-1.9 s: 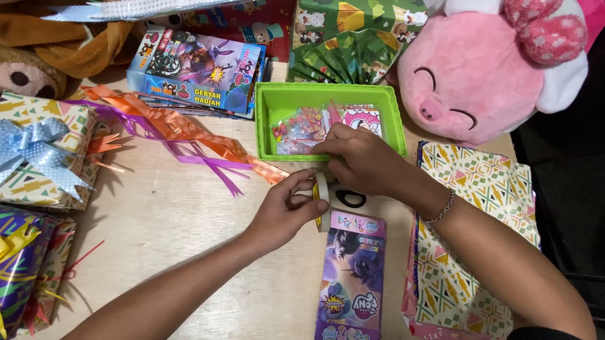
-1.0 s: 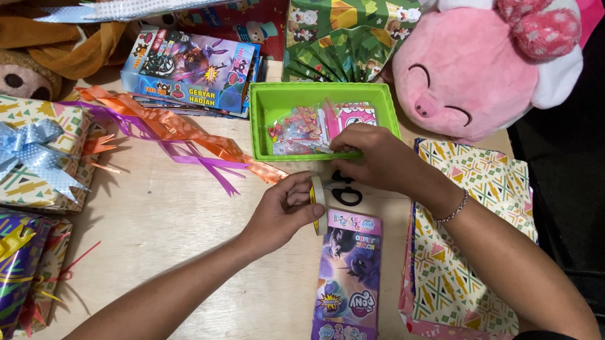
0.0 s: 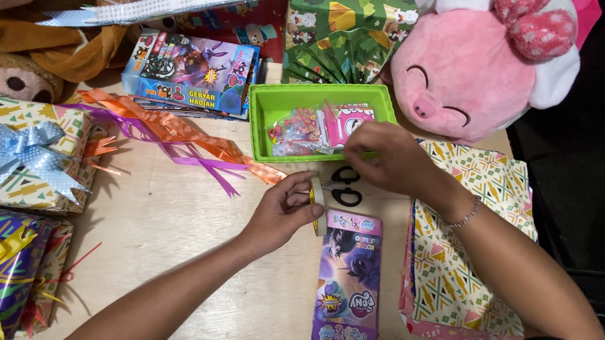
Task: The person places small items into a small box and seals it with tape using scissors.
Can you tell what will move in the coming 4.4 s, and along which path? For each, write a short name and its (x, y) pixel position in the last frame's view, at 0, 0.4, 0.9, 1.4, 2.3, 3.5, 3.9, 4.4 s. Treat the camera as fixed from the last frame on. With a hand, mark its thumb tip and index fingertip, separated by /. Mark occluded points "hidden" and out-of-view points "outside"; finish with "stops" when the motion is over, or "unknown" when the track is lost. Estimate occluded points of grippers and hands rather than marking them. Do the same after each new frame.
roll of clear tape with yellow core: (318, 205) (317, 205) (318, 206) (318, 205) (318, 206) (318, 207) (321, 218) (321, 217)
black-handled scissors: (330, 186) (330, 186) (330, 186) (369, 182) (344, 181) (342, 178) (344, 180) (329, 184)
left hand: (319, 210)/(313, 178) (318, 210)/(312, 176) (321, 210)/(315, 176) (320, 210)/(314, 177) (320, 210)/(315, 181) (323, 212)/(317, 178) (330, 230)/(326, 186) (329, 229)/(323, 183)
right hand: (342, 154)/(342, 154) (370, 174)/(363, 171) (349, 198)/(331, 182) (386, 195)/(363, 174) (370, 202)/(346, 182) (363, 197)/(341, 180) (368, 199)/(345, 177) (350, 197)/(332, 175)

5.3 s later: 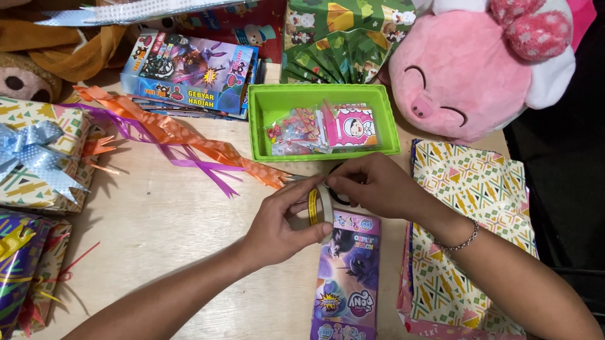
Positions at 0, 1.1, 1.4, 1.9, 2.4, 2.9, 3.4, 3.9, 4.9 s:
roll of clear tape with yellow core: (320, 212) (329, 206) (327, 197) stops
left hand: (333, 229)/(323, 177) (344, 240)/(326, 176) (341, 217)/(322, 177) (346, 209)/(326, 176) (343, 205)/(325, 177) (341, 207)/(324, 177) (338, 206)/(324, 178) (337, 209)/(322, 180) (341, 217)/(324, 175)
right hand: (332, 182)/(325, 182) (329, 172)/(331, 173) (329, 153)/(331, 154) (326, 152)/(328, 153) (322, 152)/(327, 153) (322, 152)/(326, 153) (325, 150)/(320, 146) (331, 146)/(319, 147) (329, 162)/(317, 155)

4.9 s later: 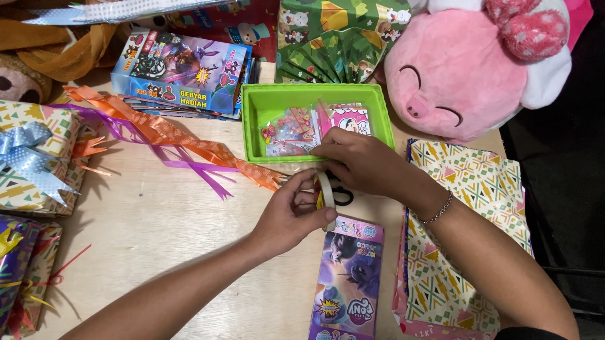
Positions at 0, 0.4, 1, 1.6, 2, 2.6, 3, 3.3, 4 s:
black-handled scissors: (336, 189) (336, 189) (333, 184) (347, 185) (394, 180) (377, 179) (362, 178) (353, 179) (348, 177)
right hand: (324, 163)/(313, 156) (325, 162)/(314, 155) (338, 193)/(330, 180) (361, 203)/(340, 177) (427, 198)/(398, 183) (406, 192)/(378, 179) (389, 193)/(362, 180) (380, 192)/(354, 181) (369, 192)/(344, 178)

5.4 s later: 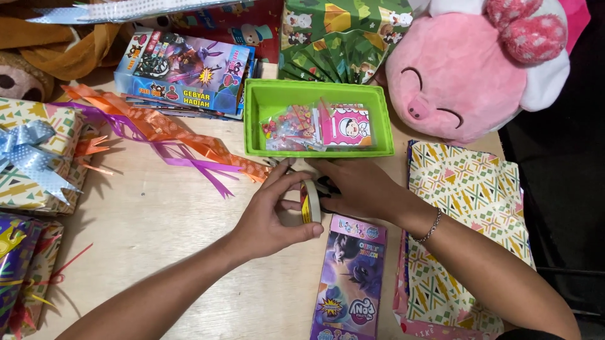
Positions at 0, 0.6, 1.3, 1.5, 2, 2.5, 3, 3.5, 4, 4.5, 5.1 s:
roll of clear tape with yellow core: (310, 206) (314, 209) (325, 201) (331, 201) (329, 206) (328, 201) (328, 190) (324, 188) stops
black-handled scissors: (313, 179) (310, 158) stops
left hand: (323, 233)/(311, 178) (327, 237)/(317, 180) (340, 233)/(329, 168) (345, 231)/(332, 167) (342, 234)/(334, 170) (345, 232)/(329, 167) (344, 217)/(325, 163) (337, 207)/(319, 163) (337, 209)/(317, 164) (330, 203)/(316, 163) (332, 204)/(318, 161)
right hand: (322, 205)/(306, 163) (324, 194)/(318, 186) (331, 175)/(325, 169) (339, 175)/(331, 178) (339, 177)/(333, 178) (331, 165)/(328, 169) (334, 150)/(332, 152) (325, 148)/(327, 150) stops

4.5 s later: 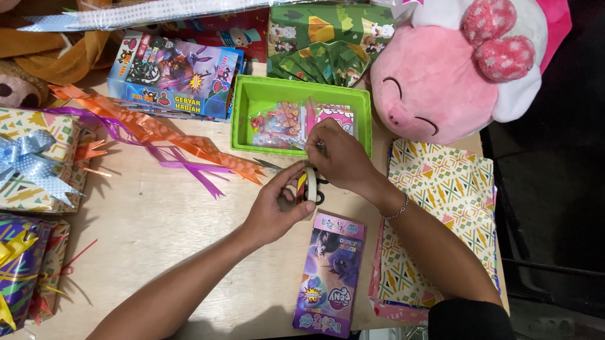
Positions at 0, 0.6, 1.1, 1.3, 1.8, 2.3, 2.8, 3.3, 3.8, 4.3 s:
black-handled scissors: (302, 178) (302, 178) (302, 178) (302, 178) (302, 178) (303, 186) (322, 190) (359, 192) (371, 180) (343, 175)
right hand: (309, 150)/(312, 152) (310, 151)/(311, 153) (311, 149)/(308, 147) (318, 149)/(305, 149) (323, 175)/(318, 173) (323, 197)/(319, 177) (328, 197)/(326, 183) (372, 204)/(358, 186) (389, 195)/(369, 177) (361, 191)/(341, 174)

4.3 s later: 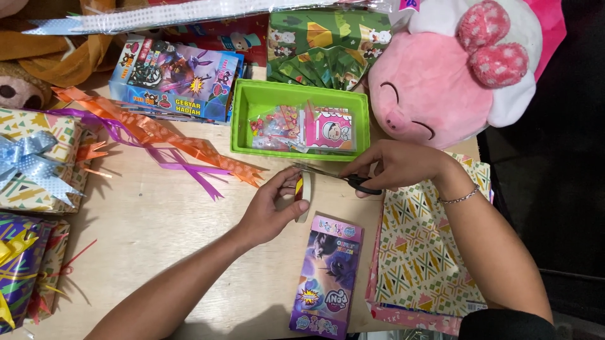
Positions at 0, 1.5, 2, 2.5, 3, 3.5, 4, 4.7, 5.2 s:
roll of clear tape with yellow core: (302, 194) (303, 196) (306, 204) (305, 205) (305, 202) (307, 210) (311, 207) (325, 199) (318, 197)
black-handled scissors: (338, 177) (329, 174) (338, 175) (315, 182) (305, 183) stops
left hand: (306, 205)/(299, 172) (308, 209)/(300, 175) (313, 219)/(306, 178) (317, 224)/(310, 177) (313, 222)/(308, 175) (315, 232)/(312, 182) (321, 224)/(312, 177) (335, 225)/(320, 174) (327, 214)/(314, 174)
right hand: (357, 193)/(338, 176) (344, 191)/(329, 174) (354, 194)/(342, 171) (331, 199)/(331, 183) (318, 179)/(311, 180) (317, 182)/(312, 182) (319, 175)/(317, 178) (319, 159)/(322, 160) (317, 150)/(318, 153)

